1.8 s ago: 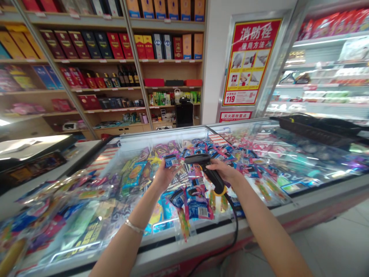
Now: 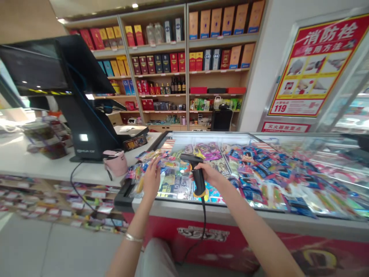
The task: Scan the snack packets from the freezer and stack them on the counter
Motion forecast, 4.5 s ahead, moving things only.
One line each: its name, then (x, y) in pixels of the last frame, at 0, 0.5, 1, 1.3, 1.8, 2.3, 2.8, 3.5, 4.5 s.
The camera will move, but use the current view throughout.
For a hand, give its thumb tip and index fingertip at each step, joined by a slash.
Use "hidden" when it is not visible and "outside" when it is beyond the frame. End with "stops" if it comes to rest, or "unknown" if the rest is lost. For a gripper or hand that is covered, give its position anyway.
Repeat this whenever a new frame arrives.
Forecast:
black and yellow barcode scanner: (197, 169) (187, 176) (187, 175) (195, 178) (254, 172) (274, 176) (265, 173) (268, 176) (259, 164)
blue and pink snack packet: (156, 164) (158, 177) (160, 181) (160, 181) hidden hidden hidden hidden hidden
blue and pink snack packet: hidden hidden hidden hidden hidden (227, 173) (228, 159) (225, 159) (199, 149)
left hand: (160, 167)/(161, 158) (166, 178)/(164, 174) (161, 176)/(162, 175) (161, 176)/(162, 175) (216, 179)/(214, 171) (230, 179)/(227, 172) (230, 164)/(230, 154) (227, 163)/(225, 153) (202, 154)/(200, 143)
right hand: (195, 168)/(190, 167) (180, 172)/(181, 172) (181, 173)/(181, 174) (188, 175)/(188, 175) (246, 168)/(247, 167) (266, 171)/(267, 171) (267, 172)/(260, 171) (267, 175)/(261, 176) (261, 163)/(251, 162)

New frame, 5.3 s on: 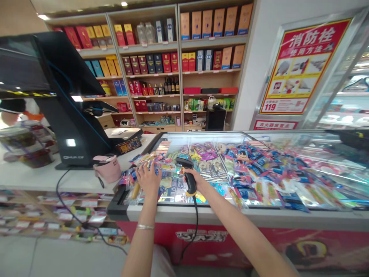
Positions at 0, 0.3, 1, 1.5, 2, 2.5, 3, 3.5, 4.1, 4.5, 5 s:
black and yellow barcode scanner: (188, 172) (188, 174) (225, 162) (278, 162) (272, 162) (275, 164) (270, 163) (267, 163) (268, 161) (253, 160) (191, 170)
blue and pink snack packet: hidden hidden hidden hidden (241, 167) (237, 166) (231, 154) (232, 155) (234, 152) (206, 154) (155, 170)
left hand: (158, 169)/(154, 162) (156, 168)/(154, 163) (175, 156)/(171, 149) (231, 158)/(232, 151) (246, 171)/(246, 164) (234, 170)/(237, 163) (229, 152)/(229, 150) (232, 150)/(232, 150) (237, 152)/(233, 149) (210, 158)/(210, 150) (160, 175)/(158, 164)
right hand: (183, 170)/(183, 171) (183, 172)/(183, 171) (218, 159)/(219, 161) (271, 156)/(271, 157) (263, 158)/(264, 159) (266, 158)/(266, 161) (261, 160)/(259, 158) (257, 163)/(260, 164) (259, 159)/(260, 160) (243, 156)/(243, 156) (183, 166)/(185, 167)

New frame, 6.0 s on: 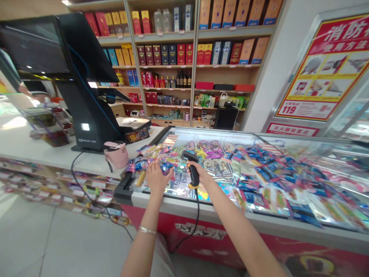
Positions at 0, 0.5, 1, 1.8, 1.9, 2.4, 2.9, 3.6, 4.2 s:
black and yellow barcode scanner: (193, 166) (236, 152) (275, 159) (268, 162) (267, 162) (265, 164) stops
left hand: (170, 167)/(159, 159) (196, 144)/(191, 136) (234, 156)/(233, 148) (226, 147)/(229, 150) (224, 147)/(228, 149) (227, 147)/(227, 150) (232, 156)/(231, 148) (229, 150)/(223, 149) (233, 154)/(223, 151)
right hand: (186, 162)/(187, 164) (230, 147)/(231, 149) (266, 153)/(269, 154) (261, 158)/(261, 158) (262, 158)/(260, 158) (262, 162)/(258, 158) stops

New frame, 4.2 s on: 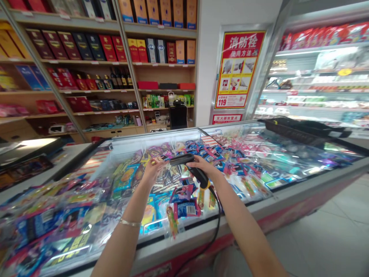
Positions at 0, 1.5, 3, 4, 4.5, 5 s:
black and yellow barcode scanner: (191, 166) (189, 166) (149, 176) (101, 209) (106, 206) (163, 176)
blue and pink snack packet: (161, 161) (163, 158) (83, 177) (20, 234) (11, 239) hidden
left hand: (166, 162)/(157, 161) (160, 156)/(164, 156) (79, 176)/(83, 173) (36, 227)/(27, 216) (25, 229)/(3, 225) (39, 211)/(24, 194)
right hand: (186, 165)/(186, 161) (184, 165)/(185, 160) (144, 172)/(146, 173) (91, 210)/(96, 207) (95, 206)/(98, 207) (154, 172)/(157, 174)

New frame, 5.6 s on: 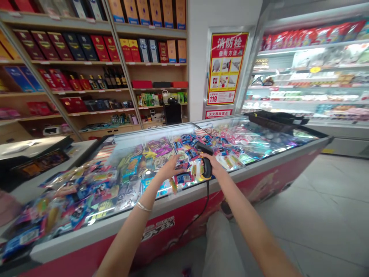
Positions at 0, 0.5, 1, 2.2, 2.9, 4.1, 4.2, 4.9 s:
black and yellow barcode scanner: (206, 158) (203, 160) (198, 158) (192, 158) (192, 158) (111, 180) (110, 183) (114, 181)
blue and pink snack packet: hidden (175, 161) hidden (165, 151) (166, 151) (62, 187) stops
left hand: (185, 169)/(184, 156) (178, 154)/(180, 156) unknown
right hand: (201, 154)/(201, 156) (198, 156)/(198, 159) (193, 155)/(194, 156) (187, 158)/(187, 151) (186, 159)/(186, 154) (103, 177)/(102, 181) (103, 179)/(102, 184) (106, 178)/(105, 183)

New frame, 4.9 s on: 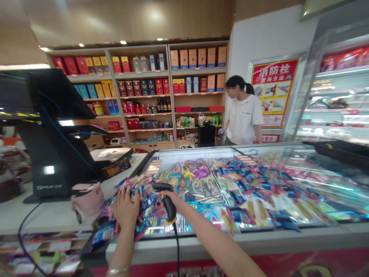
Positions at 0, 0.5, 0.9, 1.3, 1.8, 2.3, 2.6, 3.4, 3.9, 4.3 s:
black and yellow barcode scanner: (167, 198) (204, 189) (251, 182) (277, 192) (274, 194) (263, 190) (260, 194) (260, 195) (259, 189) (230, 185)
blue and pink snack packet: hidden hidden hidden hidden (234, 197) (224, 185) (219, 179) (223, 179) (217, 175) (163, 175)
left hand: (136, 194)/(130, 188) (150, 185)/(145, 179) (198, 174)/(194, 167) (237, 189)/(232, 178) (239, 201)/(232, 193) unknown
right hand: (161, 193)/(160, 198) (198, 182)/(198, 186) (245, 174)/(246, 179) (270, 185)/(270, 189) (267, 185)/(266, 190) (261, 183)/(257, 188) (257, 188)/(254, 188) (256, 187)/(254, 189) (255, 182)/(254, 185) (227, 176)/(224, 180)

